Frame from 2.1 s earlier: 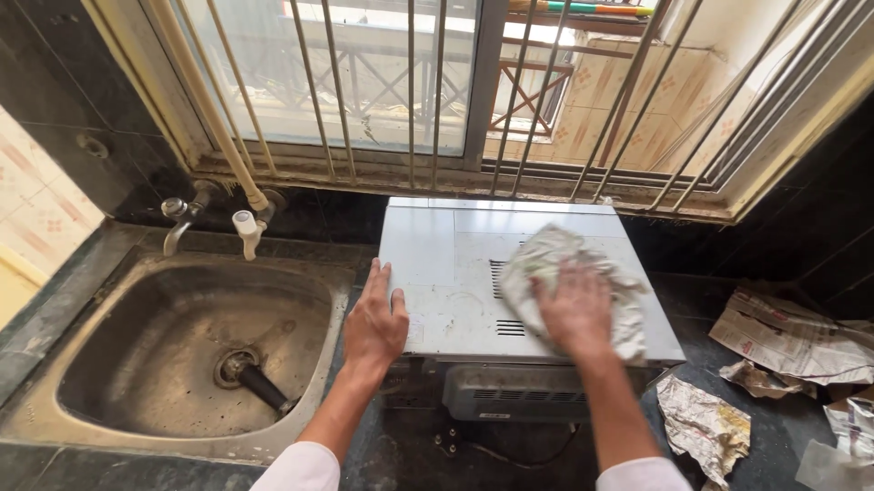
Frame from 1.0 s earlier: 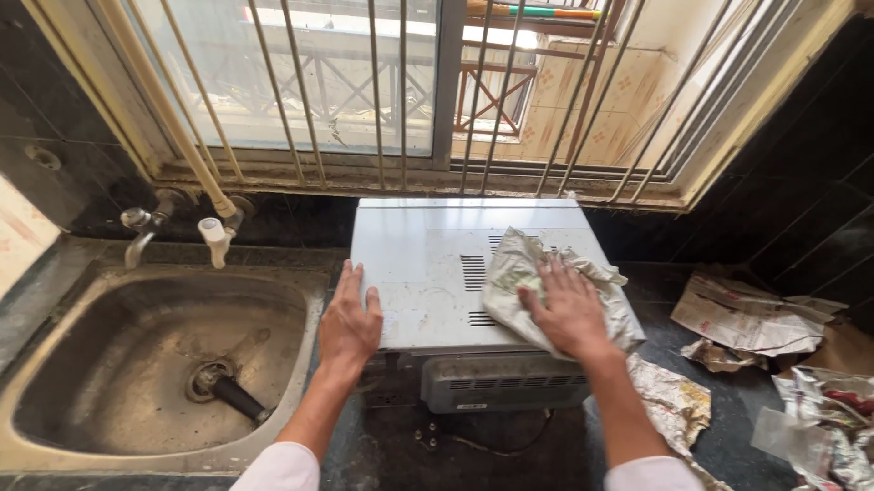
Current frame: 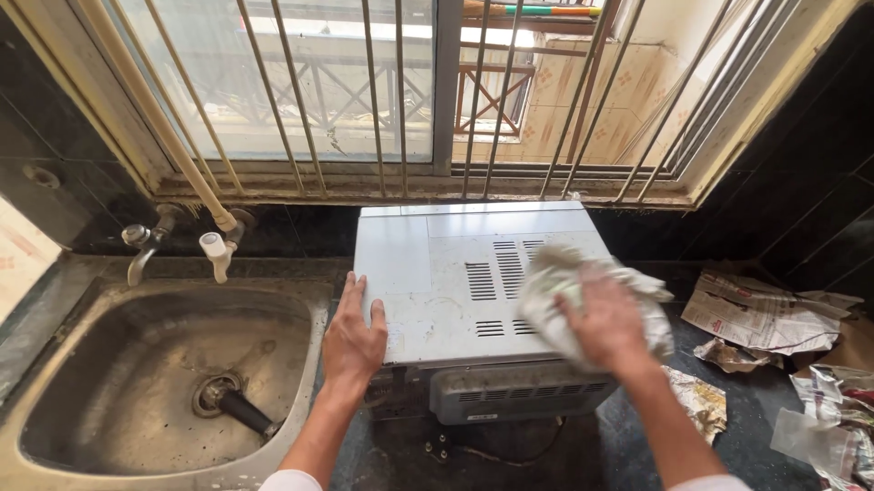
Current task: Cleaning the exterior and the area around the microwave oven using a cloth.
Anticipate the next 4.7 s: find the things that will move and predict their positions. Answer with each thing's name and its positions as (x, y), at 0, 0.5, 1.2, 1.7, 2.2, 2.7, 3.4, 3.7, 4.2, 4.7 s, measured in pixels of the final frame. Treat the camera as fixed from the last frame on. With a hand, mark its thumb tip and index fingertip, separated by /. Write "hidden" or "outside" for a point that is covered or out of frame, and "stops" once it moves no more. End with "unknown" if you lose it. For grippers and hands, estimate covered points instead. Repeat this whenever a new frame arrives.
off-white cleaning cloth: (587, 300) (548, 327) (583, 289) (523, 338) (533, 378) (444, 394) (356, 412) (408, 409) (401, 399) (389, 408)
left hand: (375, 304)/(359, 278) (375, 305)/(359, 278) (376, 307)/(359, 280) (372, 307)/(356, 281) (377, 300)/(362, 274) (382, 308)/(406, 280) (376, 311)/(385, 293) stops
right hand: (553, 298)/(574, 264) (526, 327)/(546, 287) (548, 283)/(575, 255) (503, 340)/(521, 302) (516, 390)/(540, 353) (429, 406)/(473, 373) (357, 414)/(366, 402) (394, 402)/(419, 392) (382, 397)/(399, 385) (379, 411)/(396, 393)

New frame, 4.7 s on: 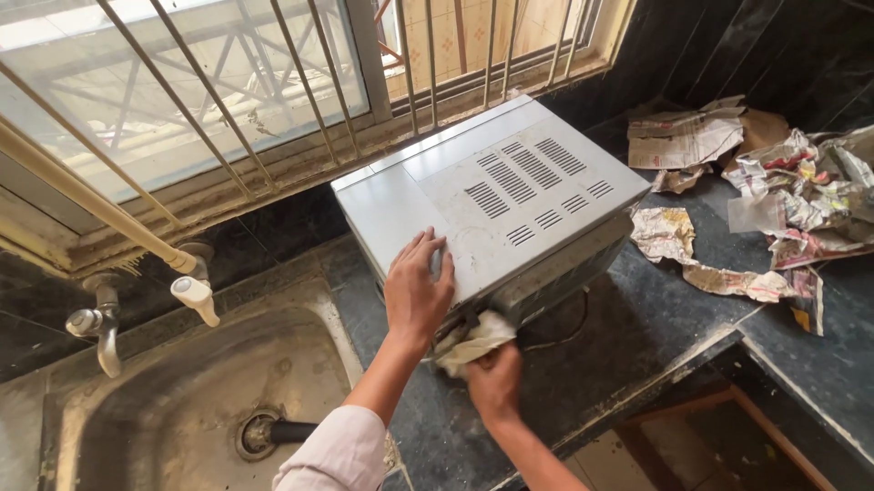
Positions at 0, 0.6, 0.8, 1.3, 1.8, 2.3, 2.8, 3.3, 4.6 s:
off-white cleaning cloth: (475, 341) (532, 294) (609, 257) (626, 239) (604, 243) (544, 286) (525, 323) (564, 297) (560, 320)
right hand: (468, 347)/(473, 327) (534, 304)/(541, 280) (586, 274)/(596, 253) (581, 248)/(602, 227) (575, 256)/(583, 240) (529, 302)/(524, 292) (527, 325)/(529, 297) (553, 286)/(558, 276) (514, 309)/(522, 296)

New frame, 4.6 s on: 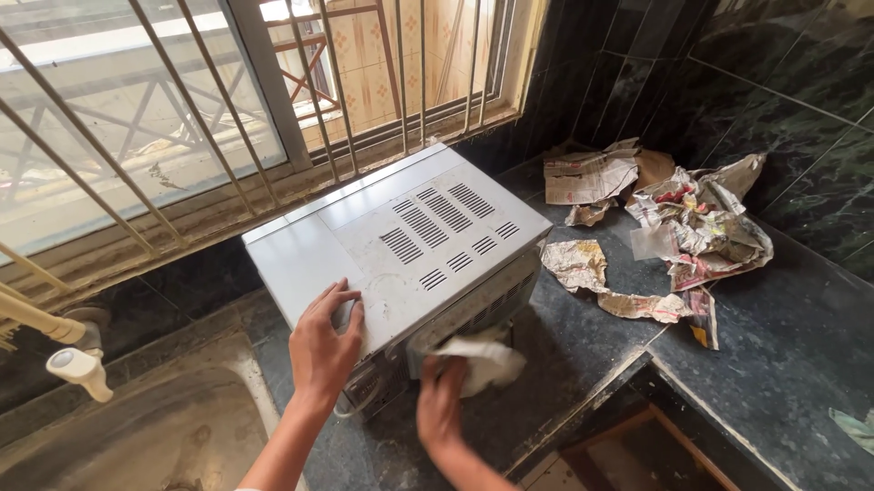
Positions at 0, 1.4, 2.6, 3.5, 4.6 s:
off-white cleaning cloth: (481, 363) (542, 300) (416, 312) (392, 302) (474, 231)
left hand: (358, 304)/(357, 293) (359, 303)/(359, 292) (355, 326)/(323, 281) (409, 300)/(377, 256) (475, 254)/(477, 230)
right hand: (434, 356)/(444, 340) (550, 267)/(546, 286) (454, 292)/(443, 247) (489, 233)/(494, 210) (500, 234)/(502, 217)

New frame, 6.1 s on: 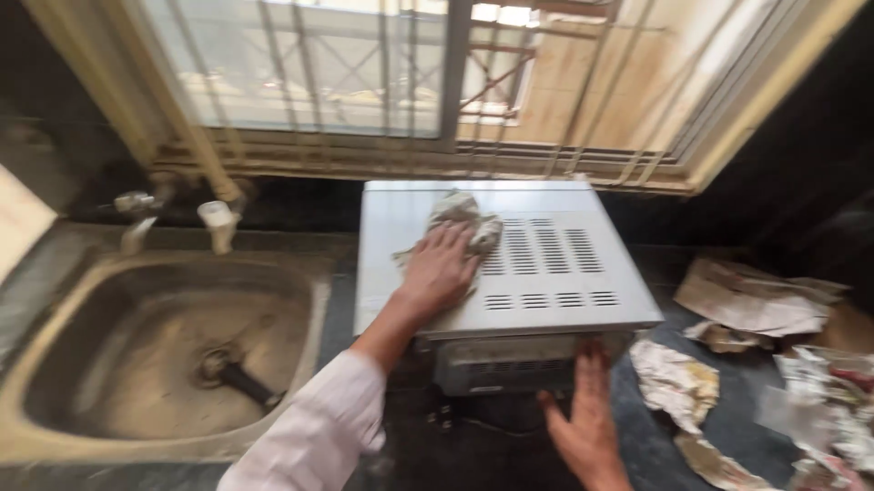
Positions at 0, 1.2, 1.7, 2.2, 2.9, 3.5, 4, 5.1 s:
off-white cleaning cloth: (453, 235) (317, 312) (306, 366) (308, 401) (295, 309) (340, 306) (358, 300) (348, 257)
left hand: (479, 256)/(469, 224) (309, 315)/(339, 306) (288, 347)/(335, 338) (310, 414)/(345, 376) (257, 310)/(332, 275) (343, 292)/(352, 282) (372, 281)/(380, 275) (354, 252)/(363, 244)
right hand: (541, 392)/(583, 345) (494, 410)/(567, 365) (447, 370)/(520, 361) (396, 379)/(473, 364) (389, 410)/(449, 374) (381, 406)/(444, 358) (387, 400)/(456, 356) (393, 402)/(452, 357)

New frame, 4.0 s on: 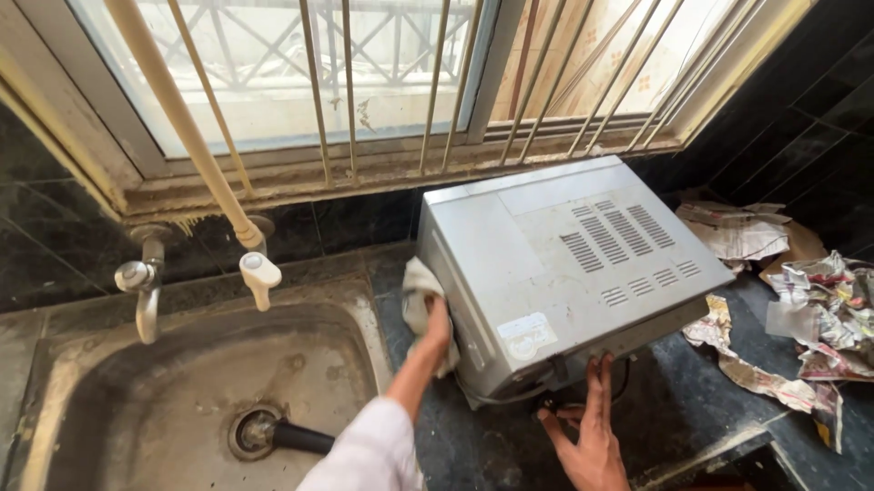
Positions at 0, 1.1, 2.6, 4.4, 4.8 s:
off-white cleaning cloth: (426, 308) (412, 267) (524, 309) (545, 326) (591, 332)
left hand: (444, 287)/(437, 278) (427, 261)/(418, 249) (633, 345)/(601, 286) unknown
right hand: (541, 405)/(597, 347) (541, 405)/(591, 349) (541, 485)/(560, 445) (523, 343)/(526, 299) (573, 346)/(581, 310)

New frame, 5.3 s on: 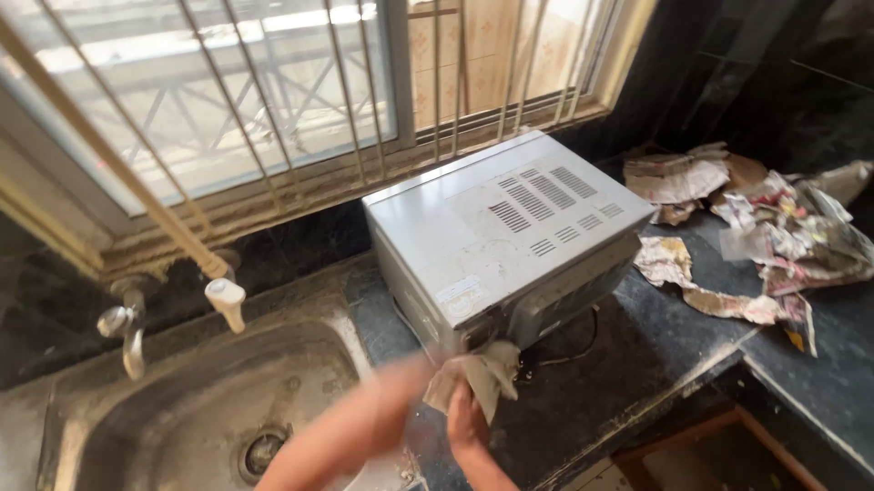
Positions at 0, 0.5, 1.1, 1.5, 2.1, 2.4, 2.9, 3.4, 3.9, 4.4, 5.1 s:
off-white cleaning cloth: (475, 376) (482, 359) (502, 326) (489, 334) (561, 321) (537, 331) (572, 292) (589, 286) (618, 260) (607, 283) (632, 247)
left hand: (442, 381)/(446, 347) (511, 240)/(472, 213) (503, 243)/(474, 218) stops
right hand: (465, 369)/(460, 362) (486, 353)/(484, 340) (505, 339)/(494, 321) (492, 348)/(488, 329) (550, 321)/(550, 311) (527, 333)/(538, 311) (529, 290)/(588, 269) (555, 291)/(592, 268) (603, 258)/(611, 251) (612, 265)/(593, 265) (616, 255)/(622, 248)

